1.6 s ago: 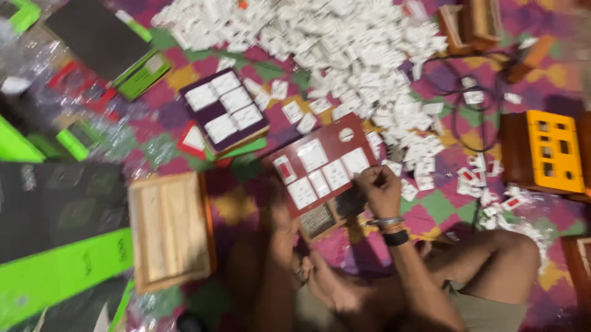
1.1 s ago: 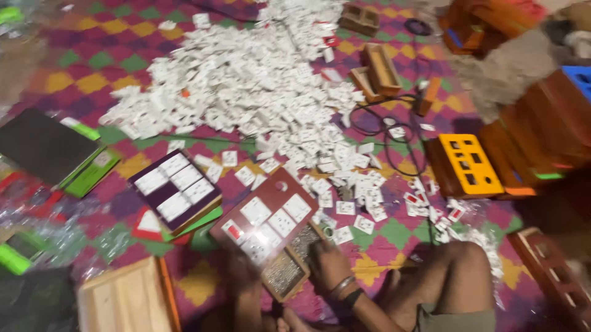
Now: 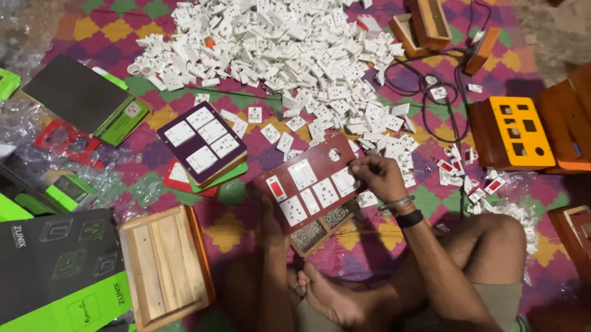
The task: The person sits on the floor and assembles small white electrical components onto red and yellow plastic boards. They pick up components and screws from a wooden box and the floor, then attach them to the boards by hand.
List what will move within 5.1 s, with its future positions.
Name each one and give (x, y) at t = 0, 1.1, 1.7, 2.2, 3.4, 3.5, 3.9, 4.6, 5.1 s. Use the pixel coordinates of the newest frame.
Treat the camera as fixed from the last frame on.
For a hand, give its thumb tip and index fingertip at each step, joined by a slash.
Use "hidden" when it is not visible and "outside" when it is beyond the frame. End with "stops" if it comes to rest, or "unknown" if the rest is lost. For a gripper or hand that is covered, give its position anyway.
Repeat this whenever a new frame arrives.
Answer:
red switchboard panel with white switches and sockets: (311, 184) (308, 181) (305, 178) (286, 173) (300, 180) (302, 181) (306, 183) (306, 186) (316, 205)
left hand: (264, 198)/(276, 186) (261, 195)/(275, 182) (258, 194)/(268, 180) (246, 195)/(255, 182) (255, 198)/(266, 181) (258, 199)/(269, 183) (263, 201)/(277, 190) (259, 204)/(271, 191) (266, 204)/(273, 189)
right hand: (355, 168)/(351, 167) (342, 165)/(345, 153) (351, 165)/(353, 160) (332, 218)/(331, 211) (359, 181)/(356, 179) (353, 176)/(351, 174) (336, 179)/(336, 176) (335, 179)/(342, 169) (352, 193)/(352, 180)

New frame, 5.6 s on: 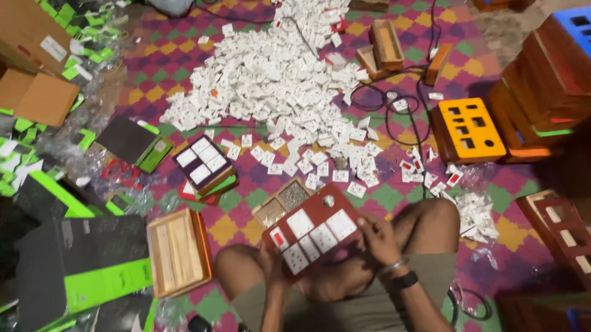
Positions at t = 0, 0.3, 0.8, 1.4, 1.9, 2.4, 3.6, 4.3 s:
red switchboard panel with white switches and sockets: (312, 231) (341, 242) (308, 272) (303, 284) (264, 266) (248, 235) (259, 229) (258, 232)
left hand: (280, 248)/(272, 229) (340, 289)/(321, 244) (329, 299)/(314, 243) (238, 246)/(246, 232) (233, 263)/(242, 251) (226, 253)/(241, 233) (236, 248)/(246, 232) (239, 244)/(252, 229)
right hand: (359, 219)/(354, 213) (380, 223)/(371, 214) (322, 222)/(311, 223) (269, 223)/(278, 238) (325, 190)/(321, 188) (291, 247)/(290, 242) (291, 248)/(289, 245) (274, 212)/(272, 212)

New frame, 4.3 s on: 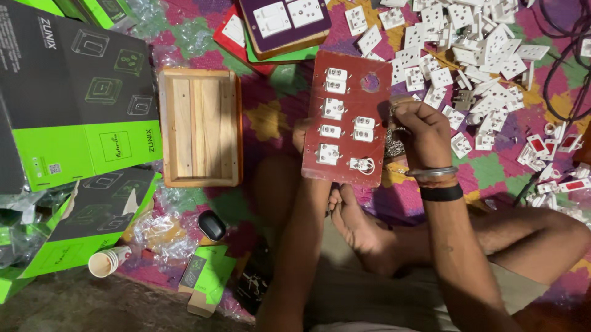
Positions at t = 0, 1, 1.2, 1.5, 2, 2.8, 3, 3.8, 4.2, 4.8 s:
right hand: (401, 111)/(398, 109) (379, 74)/(373, 81) (378, 75)/(373, 81) (374, 76)/(372, 78) (379, 83)/(377, 81) (366, 87)/(367, 81) (367, 90)/(365, 82) (374, 90)/(375, 83) (379, 89)/(384, 86) (386, 82)/(386, 75)

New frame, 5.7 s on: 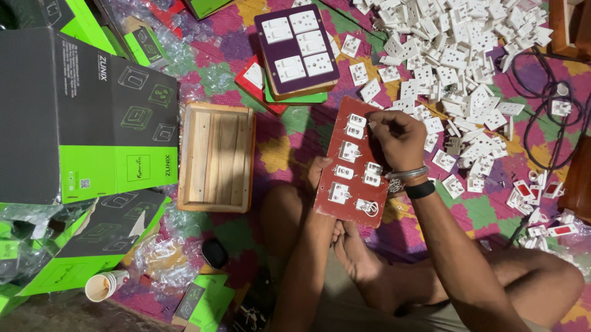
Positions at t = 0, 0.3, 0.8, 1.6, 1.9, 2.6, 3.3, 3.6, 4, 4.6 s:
red switchboard panel with white switches and sockets: (356, 162) (356, 162) (357, 162) (355, 163) (355, 162) (357, 162) (355, 165) (355, 166) (323, 155) (340, 157)
left hand: (327, 160)/(344, 150) (327, 159)/(344, 150) (329, 159)/(349, 150) (325, 159)/(339, 151) (325, 159)/(340, 151) (329, 159)/(347, 150) (327, 158)/(343, 149) (326, 160)/(343, 151) (300, 158)/(315, 148) (309, 160)/(325, 153)
right hand: (374, 123)/(373, 119) (373, 125)/(373, 118) (371, 124)/(383, 121) (390, 128)/(398, 114) (393, 132)/(398, 115) (370, 122)/(378, 124) (388, 137)/(374, 133) (387, 135)/(375, 131) (377, 177)/(371, 171) (366, 186)/(367, 182)

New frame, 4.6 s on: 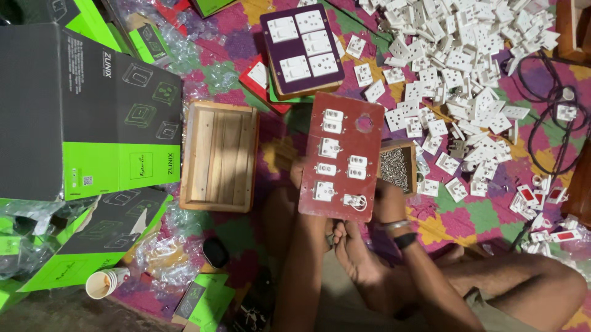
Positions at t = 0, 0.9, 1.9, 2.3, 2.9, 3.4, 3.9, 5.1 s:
red switchboard panel with white switches and sockets: (342, 157) (354, 159) (353, 159) (340, 156) (341, 156) (343, 154) (342, 155) (325, 149)
left hand: (311, 159)/(327, 153) (324, 158)/(341, 148) (321, 157)/(340, 146) (306, 156)/(320, 147) (307, 155)/(323, 144) (310, 152)/(331, 143) (310, 151)/(328, 142) (301, 155)/(315, 142)
right hand: (367, 186)/(369, 182) (366, 130)/(364, 133) (380, 143)/(365, 133) (387, 176)/(385, 173) (351, 198)/(358, 191) (347, 199)/(356, 190) (348, 200)/(351, 189) (366, 195)/(368, 195)

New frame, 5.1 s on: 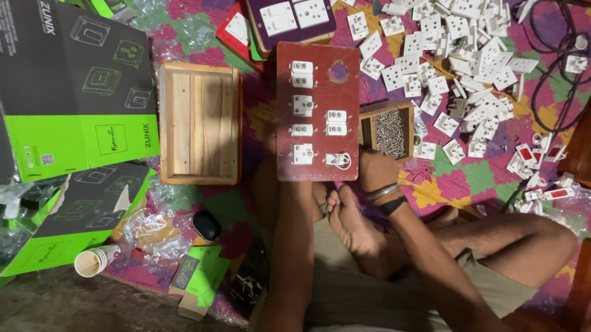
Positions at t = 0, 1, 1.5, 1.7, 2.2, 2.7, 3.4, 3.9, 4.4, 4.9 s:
red switchboard panel with white switches and sockets: (318, 112) (343, 112) (351, 124) (352, 125) (356, 123) (352, 125) (354, 129) (357, 129) (323, 107) (335, 118)
left hand: (290, 119)/(306, 103) (314, 120)/(334, 107) (325, 120)/(341, 111) (327, 120)/(344, 110) (327, 116)/(346, 109) (360, 110)/(383, 105) (327, 120)/(346, 112) (330, 120)/(350, 112) (293, 115)/(312, 106) (299, 118)/(314, 111)
right hand: (361, 160)/(364, 161) (389, 100)/(391, 95) (360, 70)/(361, 68) (359, 68)/(359, 70) (357, 64)/(357, 70) (351, 68)/(359, 59) (352, 63)/(363, 56) (359, 61)/(370, 52) (368, 150)/(369, 143) (353, 164)/(358, 158)

